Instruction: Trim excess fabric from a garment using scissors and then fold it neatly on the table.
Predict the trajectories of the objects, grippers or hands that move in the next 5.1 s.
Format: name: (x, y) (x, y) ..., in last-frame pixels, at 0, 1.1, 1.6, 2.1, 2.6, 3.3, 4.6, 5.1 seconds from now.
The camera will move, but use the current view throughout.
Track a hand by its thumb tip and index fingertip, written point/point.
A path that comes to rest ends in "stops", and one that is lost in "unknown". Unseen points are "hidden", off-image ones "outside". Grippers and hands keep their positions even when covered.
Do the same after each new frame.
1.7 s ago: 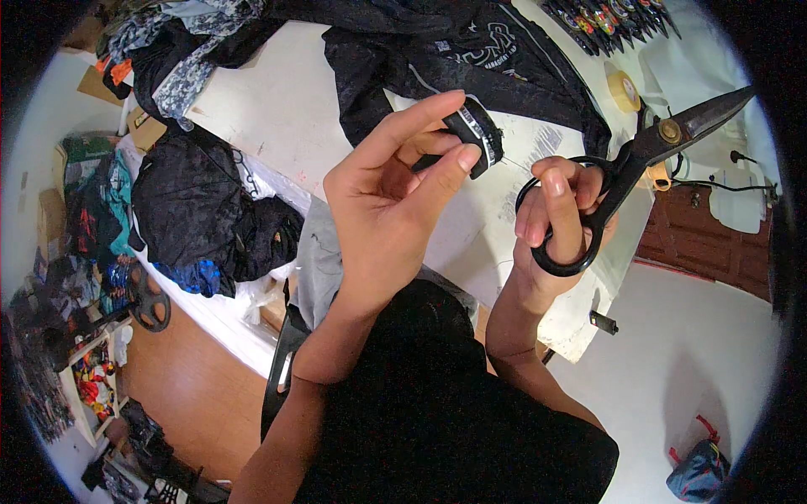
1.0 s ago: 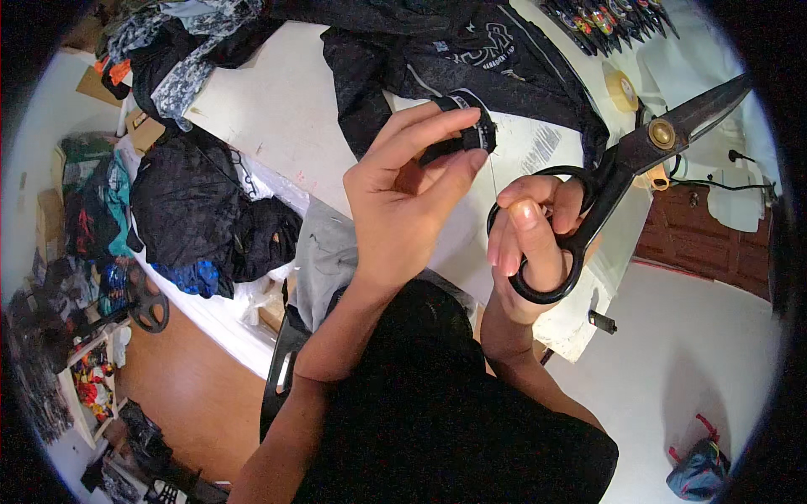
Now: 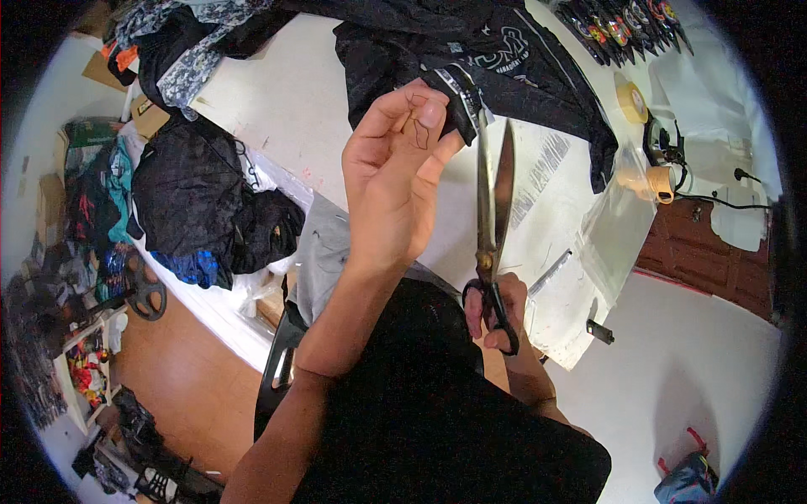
large black-handled scissors: (488, 258) (488, 258) (482, 260) (488, 259) (497, 258) (577, 154) (549, 150) (584, 182)
black long-sleeve BJMP shirt: (479, 57) (476, 63) (478, 68) (479, 69) (483, 71) (501, 66) (501, 57) (507, 63)
left hand: (429, 117)/(432, 95) (407, 129)/(423, 105) (396, 130)/(415, 106) (385, 140)/(410, 113) (391, 144)/(420, 121) (406, 165)/(424, 151) (436, 218)/(443, 197) (437, 221)/(441, 214)
right hand: (486, 345)/(478, 312) (490, 342)/(487, 314) (485, 343)/(488, 315) (496, 345)/(493, 315) (510, 340)/(496, 314) (497, 213)/(519, 213) (487, 211)/(506, 204) (493, 234)/(526, 229)

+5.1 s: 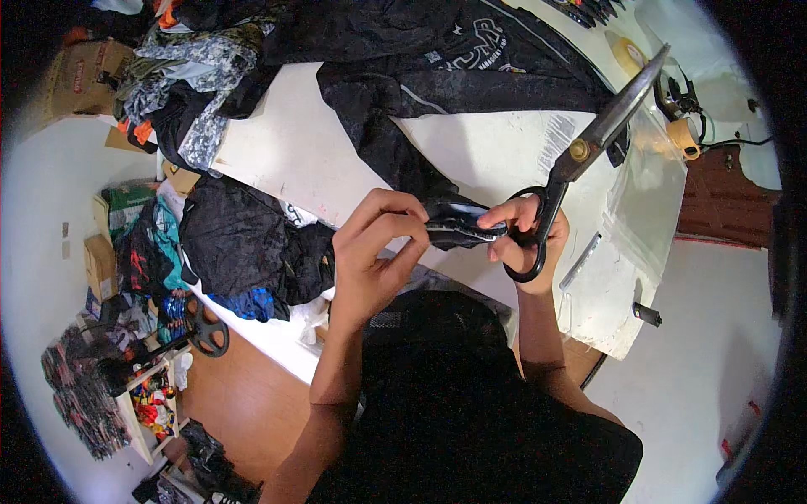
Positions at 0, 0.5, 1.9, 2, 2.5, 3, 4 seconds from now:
large black-handled scissors: (571, 161) (568, 157) (591, 170) (593, 173) (596, 176) (572, 145) (512, 274)
black long-sleeve BJMP shirt: (454, 66) (462, 67) (465, 79) (464, 80) (469, 80) (459, 79) (442, 90)
left hand: (427, 235)/(425, 230) (439, 225)/(429, 223) (438, 223)/(427, 222) (437, 223)/(426, 221) (432, 219)/(435, 213) (480, 237)/(485, 216) (432, 170)/(439, 157)
right hand: (487, 237)/(521, 225) (481, 243)/(516, 231) (498, 245)/(538, 245) (500, 248)/(539, 249) (501, 250)/(542, 253) (493, 225)/(532, 225) (532, 350)/(530, 328)

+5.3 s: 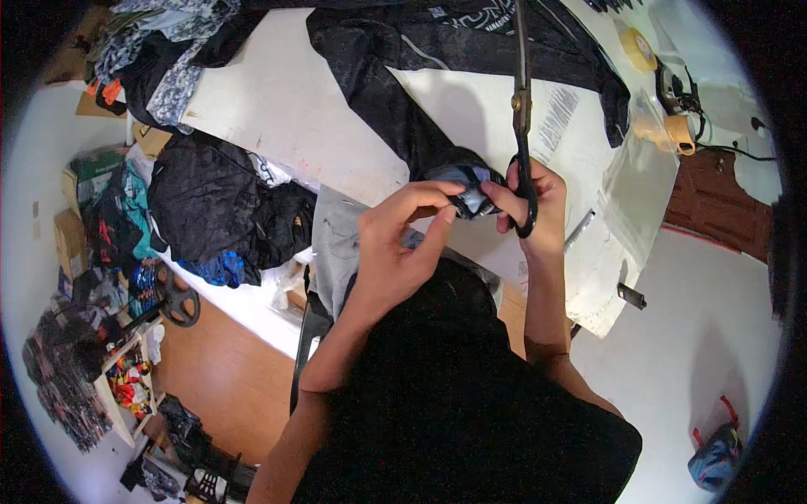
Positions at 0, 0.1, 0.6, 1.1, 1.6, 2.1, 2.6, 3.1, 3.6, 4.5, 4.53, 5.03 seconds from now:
large black-handled scissors: (522, 116) (523, 123) (561, 130) (497, 84) (514, 47) (497, 94) (589, 127) (596, 232) (583, 272) (588, 260) stops
black long-sleeve BJMP shirt: (454, 35) (457, 36) (457, 31) (457, 28) (433, 35) (461, 67) (449, 54) (470, 69) (470, 69) (457, 60) stops
left hand: (448, 211)/(451, 203) (440, 211)/(443, 204) (316, 228)/(318, 212) (411, 128)/(383, 92) (258, 134)/(255, 127) (379, 89)/(359, 59) (282, 79)/(266, 57) (519, 182)/(536, 155) (516, 174)/(524, 153) (468, 146)/(480, 123) (463, 144)/(475, 122) (455, 135)/(458, 130)
right hand: (488, 184)/(511, 190) (492, 191)/(511, 194) (527, 194)/(545, 201) (473, 173)/(504, 179) (502, 78)/(516, 82) (489, 139)/(499, 140) (577, 148)/(580, 158) (583, 257)/(591, 259) (580, 305)/(591, 295) (603, 151)/(604, 140) (613, 148)/(614, 138) (583, 159)/(592, 155)

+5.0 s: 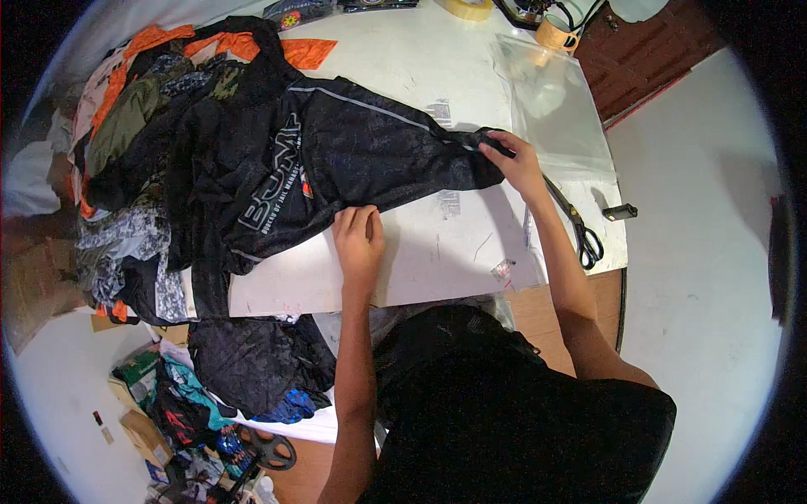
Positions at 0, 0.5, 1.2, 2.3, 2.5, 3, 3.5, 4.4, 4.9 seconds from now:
black long-sleeve BJMP shirt: (340, 157) (324, 164) (361, 152) (314, 23) outside outside hidden (350, 102) (366, 129)
left hand: (372, 216)/(372, 211) (377, 215)/(373, 213) (305, 94)/(312, 77) unknown
right hand: (483, 148)/(490, 136) (470, 148)/(459, 131) (484, 110)/(478, 95) unknown

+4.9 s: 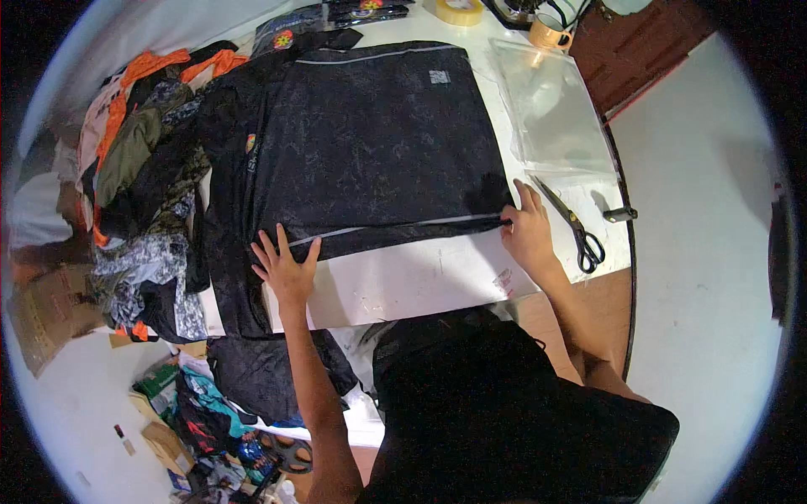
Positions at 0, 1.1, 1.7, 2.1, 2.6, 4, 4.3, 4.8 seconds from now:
black long-sleeve BJMP shirt: (366, 149) (360, 165) (355, 184) (348, 185) (351, 187) (361, 178) (358, 182) (356, 175)
left hand: (318, 243)/(277, 226) (257, 197)/(245, 195) (225, 202)/(203, 214) (227, 196)/(204, 205) (230, 198)/(212, 206) (245, 159)/(230, 153) (244, 164)/(228, 153) (240, 164)/(226, 154)
right hand: (509, 228)/(507, 219) (395, 183)/(392, 145) (395, 189)/(392, 149) (361, 76)/(366, 69) (331, 35)/(330, 29) (401, 75)/(402, 60) (426, 63)/(424, 53) (438, 42)/(440, 34)

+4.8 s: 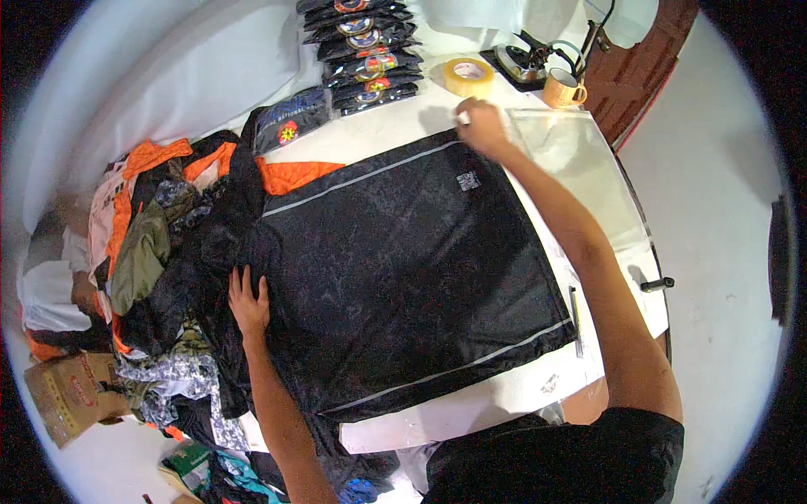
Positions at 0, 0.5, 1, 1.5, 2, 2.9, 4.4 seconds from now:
black long-sleeve BJMP shirt: (385, 277) (383, 282) (413, 290) (413, 290) (413, 290) (413, 290) (368, 292)
left hand: (262, 279)/(245, 266) (270, 276)/(253, 262) (367, 256)/(340, 232) unknown
right hand: (456, 124)/(456, 113) (449, 200)/(471, 168) (460, 329)/(476, 283) (478, 369)/(499, 324) (480, 406)/(490, 366) unknown

